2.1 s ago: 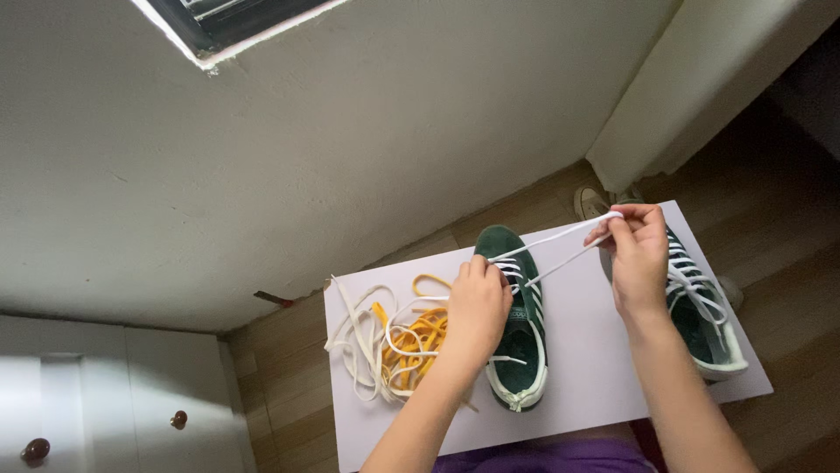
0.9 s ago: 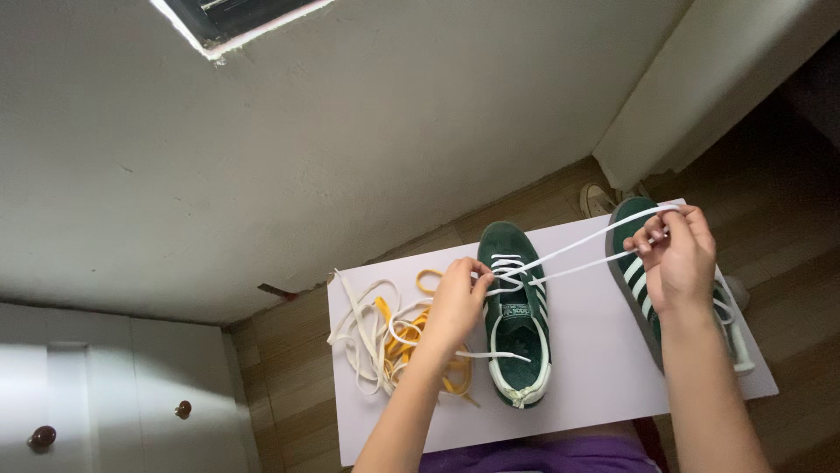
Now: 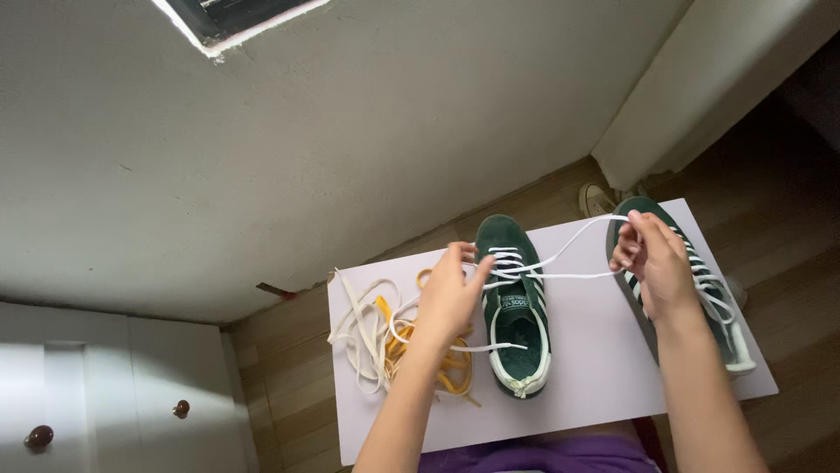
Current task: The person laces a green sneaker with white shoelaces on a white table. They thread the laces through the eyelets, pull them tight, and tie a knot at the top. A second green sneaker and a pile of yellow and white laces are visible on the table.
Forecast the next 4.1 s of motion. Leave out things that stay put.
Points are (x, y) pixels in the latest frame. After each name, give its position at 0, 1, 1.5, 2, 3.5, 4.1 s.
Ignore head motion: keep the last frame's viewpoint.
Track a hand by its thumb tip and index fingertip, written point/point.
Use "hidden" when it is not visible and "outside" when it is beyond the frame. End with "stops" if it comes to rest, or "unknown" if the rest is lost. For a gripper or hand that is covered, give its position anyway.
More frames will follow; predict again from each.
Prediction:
white shoelace: (525, 269) (523, 269) (510, 266) stops
left hand: (487, 266)/(470, 261) (491, 266)/(469, 256) (462, 264)/(450, 261) (472, 269)/(461, 271) (490, 271)/(478, 272) (472, 269)/(464, 271)
right hand: (633, 217)/(629, 239) (612, 224)/(607, 249) (625, 224)/(621, 246) (619, 226)/(614, 246) (565, 237)/(564, 271) (572, 237)/(563, 255)

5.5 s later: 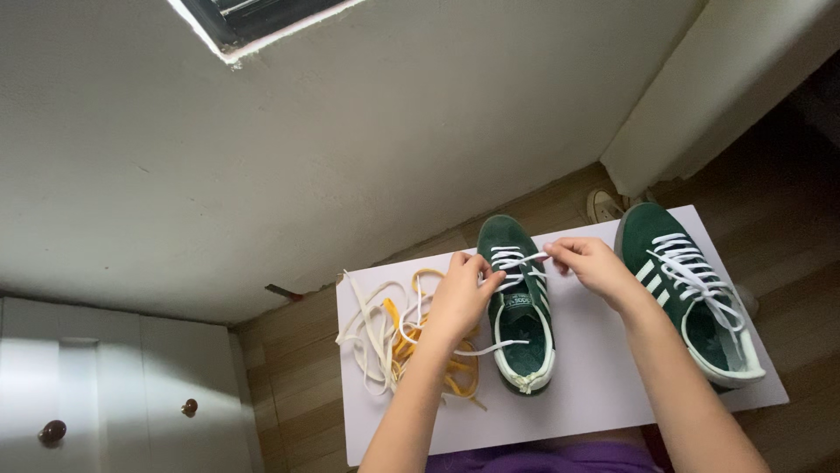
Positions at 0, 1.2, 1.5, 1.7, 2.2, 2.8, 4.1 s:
right hand: (545, 247)/(542, 261) (560, 252)/(545, 263) (570, 242)/(560, 258) (565, 239)/(556, 260) (552, 260)/(550, 272) (556, 257)/(555, 268) (564, 235)/(557, 245)

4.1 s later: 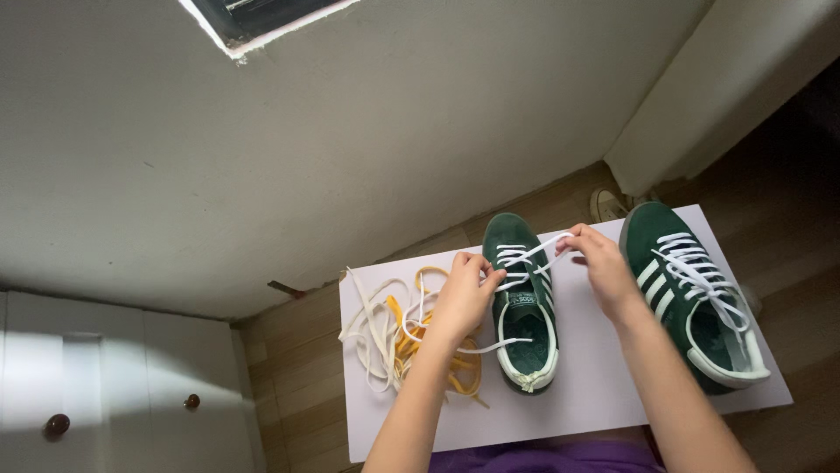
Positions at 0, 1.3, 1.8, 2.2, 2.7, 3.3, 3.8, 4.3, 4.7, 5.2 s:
right hand: (567, 234)/(560, 244) (573, 241)/(567, 260) (559, 247)/(557, 265) (559, 245)/(552, 265) (554, 252)/(542, 261) (538, 258)/(541, 264) (530, 261)/(536, 261) (531, 259)/(536, 263) (532, 262)/(538, 266) (525, 282)/(538, 263)

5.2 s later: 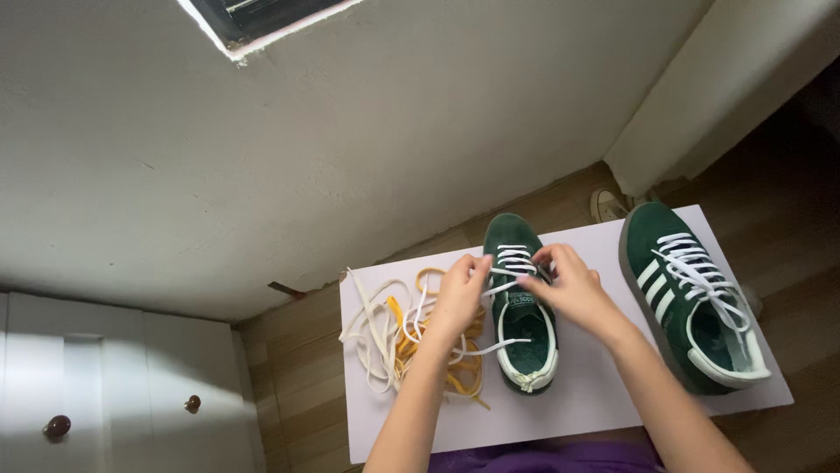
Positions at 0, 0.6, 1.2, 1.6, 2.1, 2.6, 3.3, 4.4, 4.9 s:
white shoelace: (512, 269) (510, 269) (509, 269) (508, 269) (513, 266) (537, 279) (508, 263) (501, 262) (498, 258)
left hand: (488, 263)/(482, 273) (486, 268)/(480, 276) (479, 271)/(476, 279) (479, 266)/(482, 273) (486, 247)/(484, 245) (498, 280)/(481, 281) (477, 251)/(476, 265) (472, 258)/(469, 251) (471, 269)/(467, 264)
right hand: (524, 281)/(537, 262) (531, 283)/(532, 269) (533, 280)/(535, 272) (531, 281)/(531, 267) (553, 253)/(538, 261) (683, 269)/(666, 265) (518, 279)/(518, 254) (512, 272)/(514, 267) (514, 258)/(512, 249)

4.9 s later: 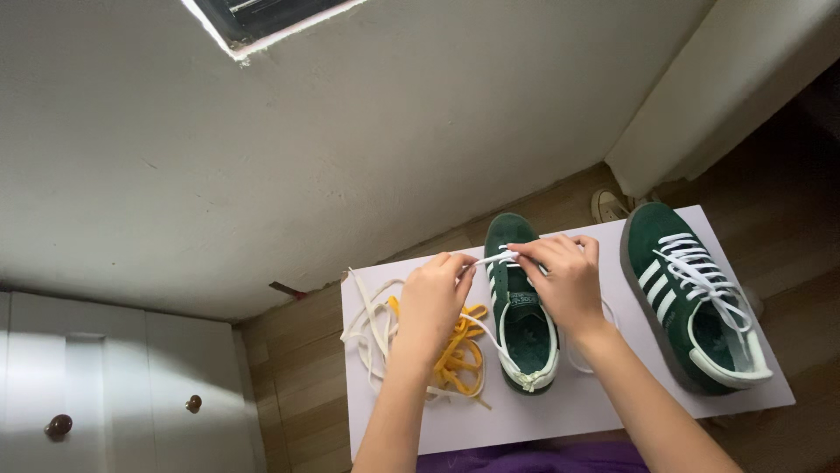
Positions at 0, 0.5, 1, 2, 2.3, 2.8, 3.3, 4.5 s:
white shoelace: (503, 259) (509, 255) (517, 260) (515, 259) (512, 258) (516, 263) (527, 266) (538, 270)
left hand: (475, 269)/(472, 264) (459, 272)/(451, 239) (512, 264)/(508, 256) (499, 256)/(494, 254) (495, 259)/(498, 243) (499, 258)/(496, 251) (499, 254)/(489, 256) (529, 275)/(525, 266)
right hand: (518, 259)/(516, 250) (531, 250)/(536, 247) (523, 255)/(525, 250) (514, 258)/(520, 252) (512, 246)/(503, 256) (519, 242)/(513, 264) (517, 243)/(516, 268) (534, 231)/(536, 241)

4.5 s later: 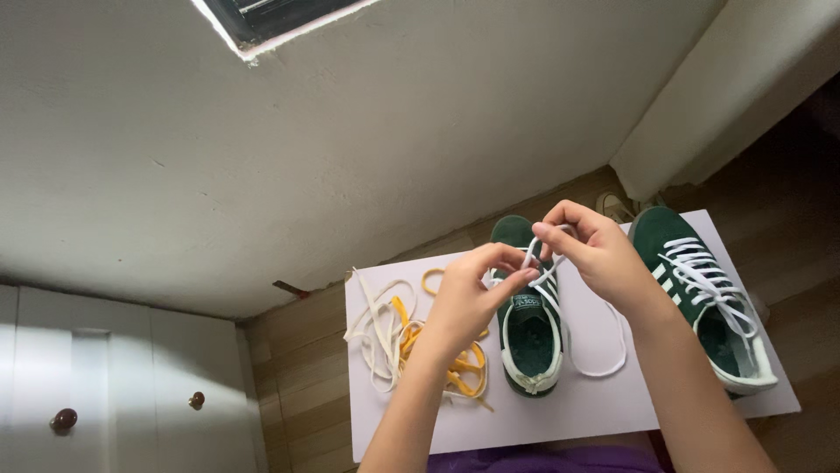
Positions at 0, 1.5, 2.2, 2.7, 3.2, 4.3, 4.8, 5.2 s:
white shoelace: (541, 269) (539, 270) (546, 270) (542, 263) (532, 262) (514, 256) (507, 257) (496, 253)
left hand: (532, 274)/(528, 266) (483, 249)/(474, 251) (483, 251)/(473, 254) (488, 262)/(483, 261) (494, 270)/(488, 271) (501, 271)/(494, 274) (457, 241)/(460, 242) (401, 210)/(415, 202)
right hand: (537, 230)/(539, 240) (553, 221)/(553, 257) (609, 194)/(607, 233) (586, 155)/(584, 191) (555, 170)/(569, 151) (513, 281)/(518, 278) (519, 280)/(526, 282) (522, 282)/(529, 282)

